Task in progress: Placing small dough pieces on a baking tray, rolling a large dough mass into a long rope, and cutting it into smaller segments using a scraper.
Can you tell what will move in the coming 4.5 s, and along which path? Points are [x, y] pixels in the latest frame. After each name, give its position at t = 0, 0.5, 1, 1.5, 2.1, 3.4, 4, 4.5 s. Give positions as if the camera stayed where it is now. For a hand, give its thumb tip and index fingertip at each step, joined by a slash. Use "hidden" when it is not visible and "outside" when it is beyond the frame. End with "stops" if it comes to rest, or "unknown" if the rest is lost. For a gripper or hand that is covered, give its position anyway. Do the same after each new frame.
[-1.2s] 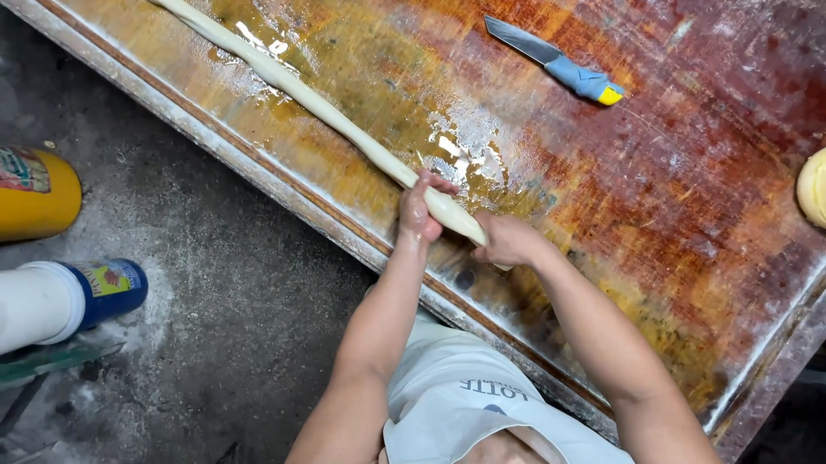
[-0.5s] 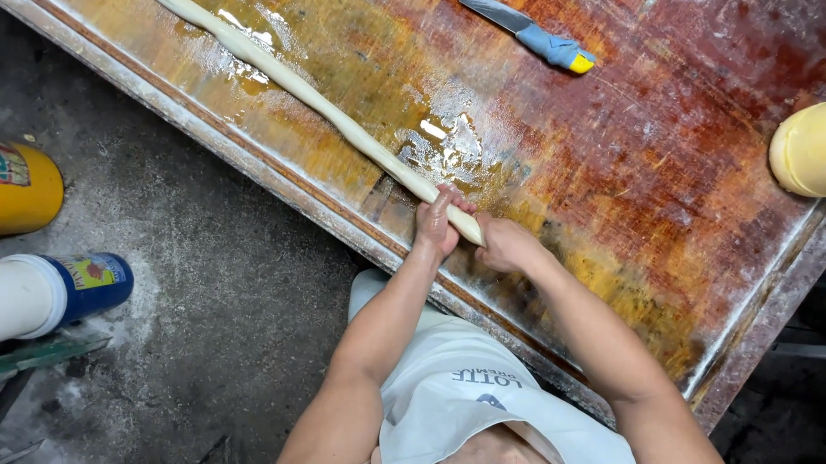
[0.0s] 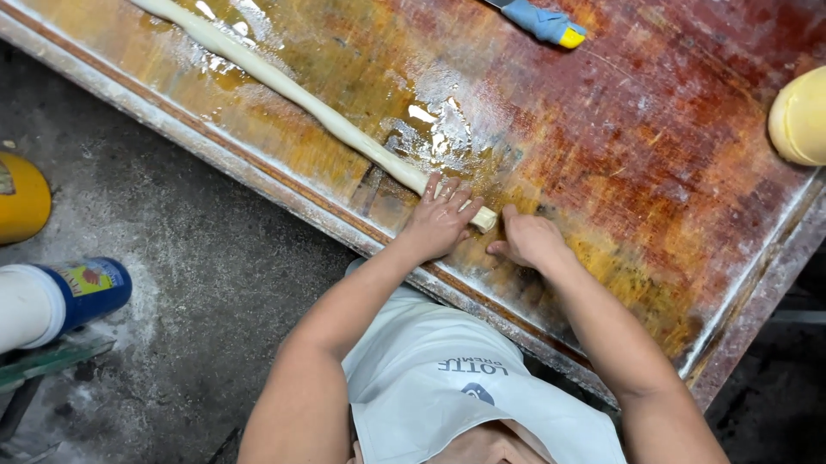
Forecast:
blue-handled knife: [519, 12] [512, 2] [473, 9] [119, 18] outside outside outside outside
long dough rope: [290, 90] [216, 41] outside stops
left hand: [465, 230]/[478, 202] [486, 240]/[487, 188] [352, 180]/[338, 147] [113, 120]/[98, 92] outside outside outside outside
right hand: [488, 251]/[510, 227] [521, 62]/[531, 32] [484, 47]/[485, 3] [166, 58]/[160, 20] outside outside outside outside

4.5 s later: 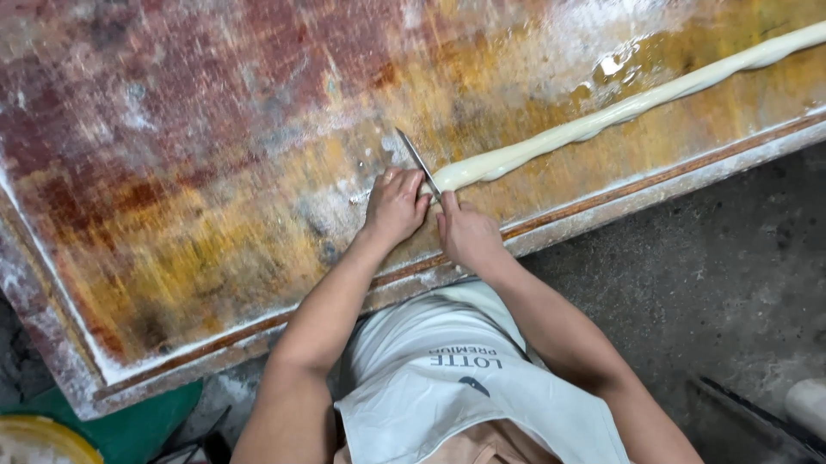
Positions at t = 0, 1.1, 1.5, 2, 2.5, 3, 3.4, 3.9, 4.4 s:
blue-handled knife: [430, 180] [459, 168] [470, 164] [488, 153] [505, 148] [526, 137] [556, 128] stops
small dough piece: hidden [428, 200] hidden hidden hidden hidden [400, 202] stops
small dough piece: hidden [448, 179] [452, 189] hidden hidden hidden [413, 191] [413, 191] hidden
small dough piece: hidden hidden hidden [479, 166] [478, 167] [471, 183] hidden hidden hidden
left hand: [429, 202]/[423, 185] [432, 200]/[426, 198] [451, 187]/[453, 179] [466, 179]/[461, 169] [471, 176]/[463, 169] [471, 177]/[466, 177] [492, 165]/[497, 153] [511, 159]/[508, 145] [508, 163]/[506, 154]
right hand: [440, 221]/[446, 206] [471, 207]/[476, 195] [479, 198]/[483, 188] [497, 187]/[501, 177] [514, 182]/[518, 172] [534, 175]/[537, 163] [562, 168]/[568, 153] [561, 174]/[567, 160] [562, 163]/[566, 155]

